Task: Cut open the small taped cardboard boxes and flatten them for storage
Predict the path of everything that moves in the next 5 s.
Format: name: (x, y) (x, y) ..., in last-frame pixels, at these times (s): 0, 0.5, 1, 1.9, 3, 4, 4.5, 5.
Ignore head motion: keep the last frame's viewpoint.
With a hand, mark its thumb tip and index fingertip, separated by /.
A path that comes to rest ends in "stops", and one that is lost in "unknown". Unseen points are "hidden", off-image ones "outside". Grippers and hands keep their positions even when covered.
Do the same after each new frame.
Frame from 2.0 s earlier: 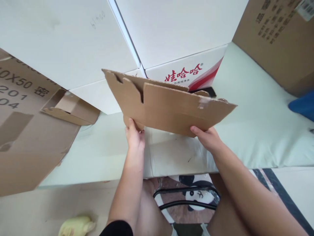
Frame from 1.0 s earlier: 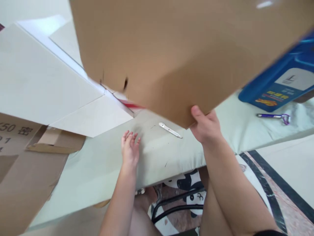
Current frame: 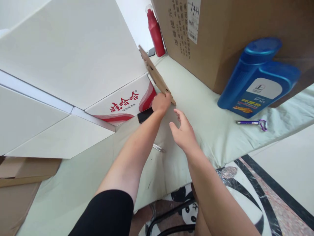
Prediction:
small brown cardboard box: (156, 75) (160, 71) (162, 80) stops
small brown taped cardboard box: (27, 170) (27, 170) (27, 170) (27, 170) (28, 178) (64, 202) (75, 184) (74, 185)
left hand: (171, 92)/(166, 99) (171, 91)/(166, 94) (159, 117)/(163, 112) (135, 144)/(136, 135) (44, 214)/(41, 214) (12, 223)/(27, 210) (57, 192)/(67, 179) (55, 190)/(56, 177)
right hand: (171, 123)/(173, 109) (171, 123)/(172, 113) (166, 125)/(168, 116) (146, 134)/(149, 128) (15, 199)/(4, 201) (75, 221)/(69, 235) (88, 213)/(88, 210) (101, 189)/(108, 185)

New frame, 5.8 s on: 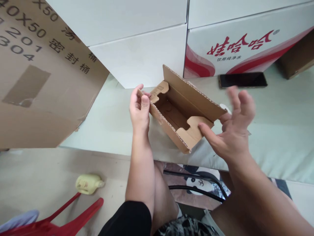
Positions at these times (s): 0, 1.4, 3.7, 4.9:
small brown taped cardboard box: (181, 111) (180, 126) (209, 115) (208, 118)
white utility knife: (226, 109) (226, 109) hidden (278, 95)
right hand: (200, 124)/(223, 93) (217, 139)/(207, 112) (219, 120)/(223, 94) (259, 99)/(265, 95)

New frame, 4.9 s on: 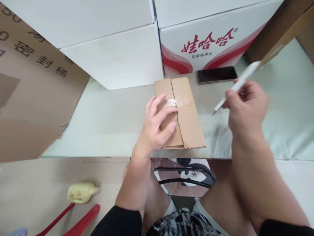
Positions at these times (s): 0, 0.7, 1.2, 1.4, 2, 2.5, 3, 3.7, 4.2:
small brown taped cardboard box: (179, 113) (182, 115) (179, 115) (178, 115) (177, 115) (177, 115) (179, 114) (179, 113) (172, 110)
white utility knife: (237, 87) (228, 114) (203, 117) (202, 120) (202, 126) (203, 128) (239, 120) (205, 128) (205, 128)
left hand: (176, 124)/(177, 112) (182, 125)/(184, 112) (182, 126)/(187, 121) (180, 126)/(183, 121) (176, 125)/(170, 108) (176, 125)/(170, 109) (176, 123)/(173, 108) (175, 128)/(178, 115) (162, 126)/(163, 117)
right hand: (224, 91)/(229, 87) (200, 109)/(201, 107) (189, 112)/(183, 108) (187, 116)/(183, 111) (189, 121)/(183, 118) (190, 123)/(186, 121) (216, 115)/(208, 112) (197, 109)/(201, 102) (196, 130)/(184, 113)

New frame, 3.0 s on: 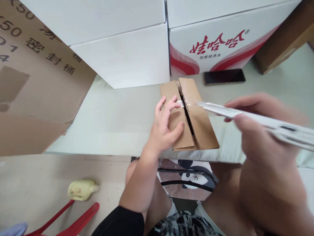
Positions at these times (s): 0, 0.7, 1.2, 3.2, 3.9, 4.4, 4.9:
small brown taped cardboard box: (188, 115) (188, 114) (181, 110) (184, 112) (175, 108) (188, 107) (182, 112)
white utility knife: (258, 122) (218, 129) stops
left hand: (184, 123)/(181, 108) (184, 128)/(186, 116) (171, 126)/(171, 116) (162, 118)/(147, 101) (155, 115)/(138, 95) (159, 136)/(158, 108) (153, 113)/(149, 103)
right hand: (230, 116)/(221, 113) (204, 110)/(207, 103) (205, 131)/(193, 113) (205, 120)/(202, 107) (215, 111)/(223, 108) (236, 107)/(227, 96) (202, 110)/(210, 105)

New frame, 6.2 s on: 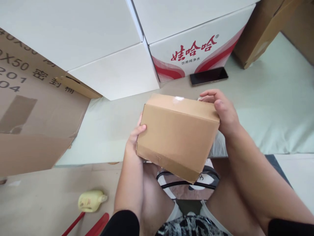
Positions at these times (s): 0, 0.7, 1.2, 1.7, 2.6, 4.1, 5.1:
small brown taped cardboard box: (178, 136) (173, 135) (172, 150) (176, 148) (181, 138) outside outside
left hand: (147, 126)/(153, 115) (141, 127)/(149, 116) (140, 122)/(149, 116) (145, 122)/(149, 116) (153, 123)/(140, 115) (185, 110)/(180, 115) (281, 46)/(273, 59)
right hand: (214, 100)/(198, 98) (210, 102)/(196, 113) (196, 111)/(198, 114) (195, 107)/(198, 110) (195, 116)/(194, 102) outside/(312, 62) (260, 70)/(271, 56)

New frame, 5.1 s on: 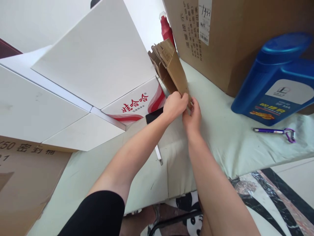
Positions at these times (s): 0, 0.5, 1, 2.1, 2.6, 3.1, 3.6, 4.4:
small brown taped cardboard box: (175, 72) (168, 70) (173, 72) hidden hidden hidden hidden (120, 118)
small brown cardboard box: (62, 148) (62, 148) (62, 148) (62, 148) (61, 151) (69, 165) (84, 187) (120, 169)
left hand: (186, 95)/(184, 104) (179, 86)/(179, 91) (184, 100)/(181, 106) (59, 197)/(60, 210) (40, 212)/(46, 220) (43, 219)/(47, 225) outside (86, 164)/(88, 157)
right hand: (184, 110)/(189, 97) (186, 110)/(193, 100) (184, 111)/(189, 104) (108, 175)/(107, 169) (59, 163)/(56, 160) unknown

